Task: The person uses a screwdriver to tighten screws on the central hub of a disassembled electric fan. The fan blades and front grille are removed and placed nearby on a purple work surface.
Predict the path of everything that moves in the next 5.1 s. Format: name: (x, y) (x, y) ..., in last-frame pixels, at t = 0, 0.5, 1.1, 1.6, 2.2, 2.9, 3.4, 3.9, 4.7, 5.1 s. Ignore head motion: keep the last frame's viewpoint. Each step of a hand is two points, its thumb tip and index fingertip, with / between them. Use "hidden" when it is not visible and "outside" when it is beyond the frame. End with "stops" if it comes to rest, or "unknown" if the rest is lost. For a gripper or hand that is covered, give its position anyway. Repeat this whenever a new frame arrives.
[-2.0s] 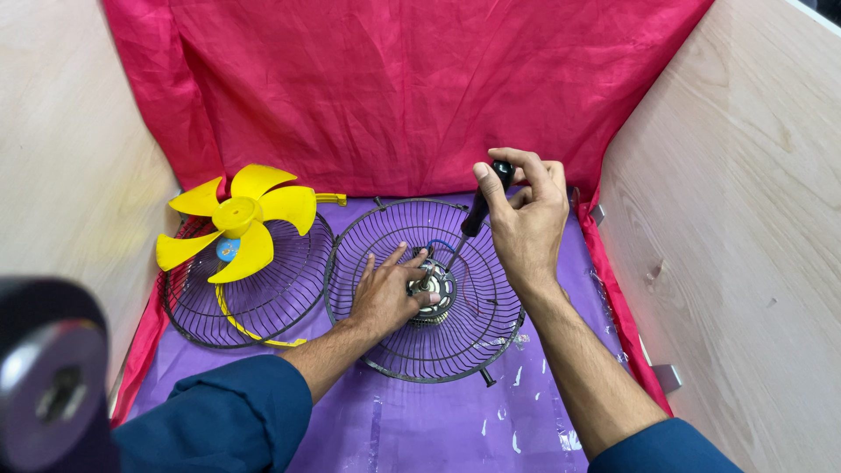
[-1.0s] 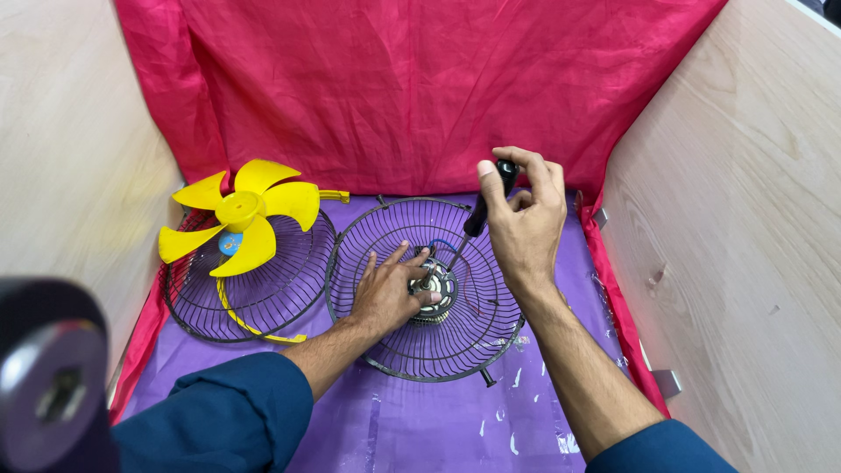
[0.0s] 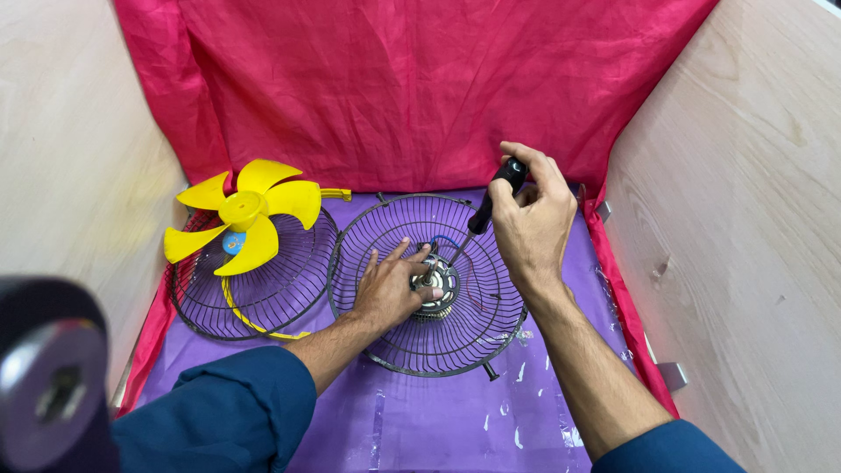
black-handled screwdriver: (484, 214) (481, 211) (482, 210) (546, 186) (476, 283) stops
right hand: (500, 178)/(504, 143) (483, 166)/(498, 136) (497, 171)/(503, 142) (596, 155)/(606, 141) (560, 242)/(579, 238) (445, 262)/(462, 270) (444, 270)/(463, 272) (445, 266)/(457, 263) (445, 274)/(464, 271) (447, 273)/(465, 273)

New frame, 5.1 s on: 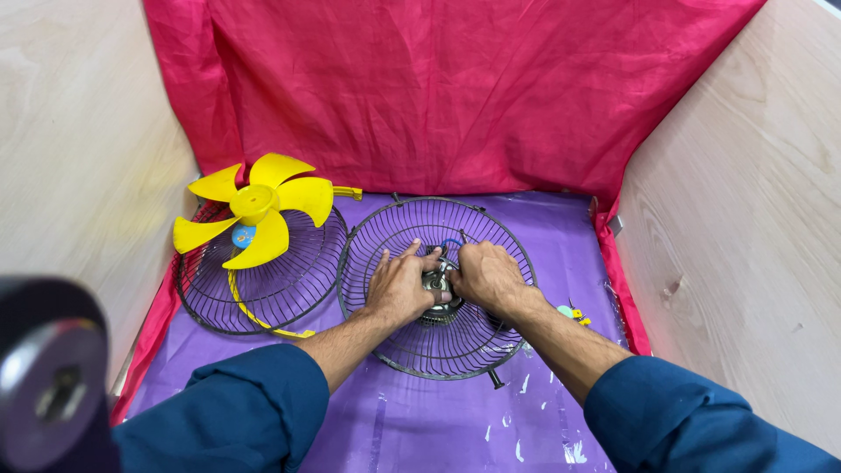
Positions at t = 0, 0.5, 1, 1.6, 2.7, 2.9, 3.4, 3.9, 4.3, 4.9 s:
black-handled screwdriver: (484, 284) (484, 284) (484, 284) (484, 284) (484, 284) (484, 284) (484, 284) (484, 284) (489, 289) (546, 258)
right hand: (456, 275)/(474, 276) (455, 273)/(473, 273) (453, 271)/(473, 274) (458, 274)/(467, 272) (462, 278)/(468, 271) (455, 272)/(469, 275) (482, 249)/(480, 244) (548, 281)/(552, 275) (501, 293)/(503, 285) (568, 250)/(560, 265)

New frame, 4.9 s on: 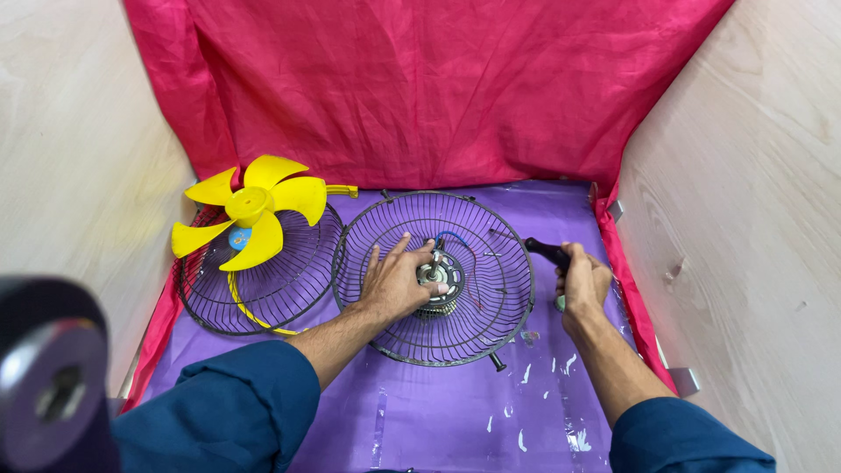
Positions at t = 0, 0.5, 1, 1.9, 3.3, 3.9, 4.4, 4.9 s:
black-handled screwdriver: (543, 250) (562, 192) (500, 229) (512, 231) (484, 244) (486, 241) (483, 239) (478, 230)
left hand: (446, 293)/(436, 262) (444, 309)/(436, 260) (452, 305)/(435, 261) (436, 325)/(427, 244) (454, 310)/(437, 257) stops
right hand: (566, 242)/(560, 257) (620, 154)/(612, 186) (537, 173)/(542, 195) (525, 197)/(555, 193) (485, 210)/(512, 201) (489, 206)/(515, 197) (483, 203)/(511, 195) (473, 179)/(510, 187)

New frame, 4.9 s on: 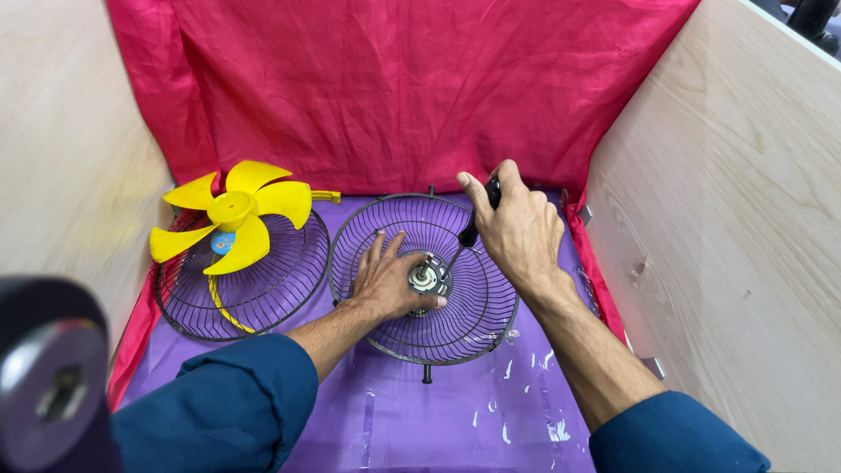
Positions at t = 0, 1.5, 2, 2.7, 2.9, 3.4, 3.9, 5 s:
right hand: (464, 180)/(499, 189) (467, 179)/(502, 185) (464, 180)/(488, 183) (472, 178)/(483, 179) (476, 170)/(493, 176) (488, 173)/(508, 187) (470, 184)/(488, 189) (460, 176)/(490, 184)

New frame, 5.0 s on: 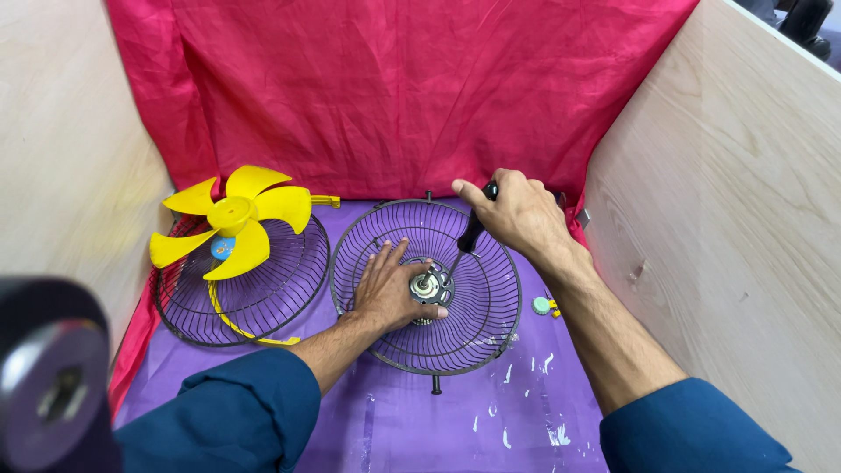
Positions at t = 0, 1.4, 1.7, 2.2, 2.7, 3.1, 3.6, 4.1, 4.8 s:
right hand: (461, 188)/(491, 195) (479, 230)/(487, 207) (469, 209)/(490, 199) (462, 211)/(478, 210) (460, 206)/(475, 208) (466, 206)/(479, 207) (471, 210)/(479, 197) (473, 220)/(470, 201) (473, 211)/(472, 188)

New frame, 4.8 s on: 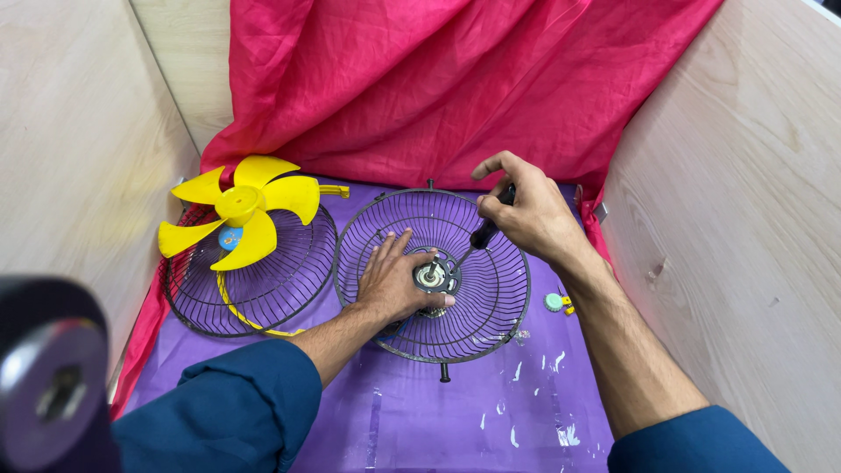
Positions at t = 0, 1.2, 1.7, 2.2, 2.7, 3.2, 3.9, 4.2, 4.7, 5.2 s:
right hand: (483, 204)/(482, 179) (477, 205)/(494, 189) (474, 215)/(487, 198) (458, 221)/(475, 197) (469, 191)/(499, 195) (474, 188)/(514, 200) (487, 199)/(513, 205) (478, 199)/(504, 194) (469, 196)/(481, 194) (466, 203)/(472, 198)

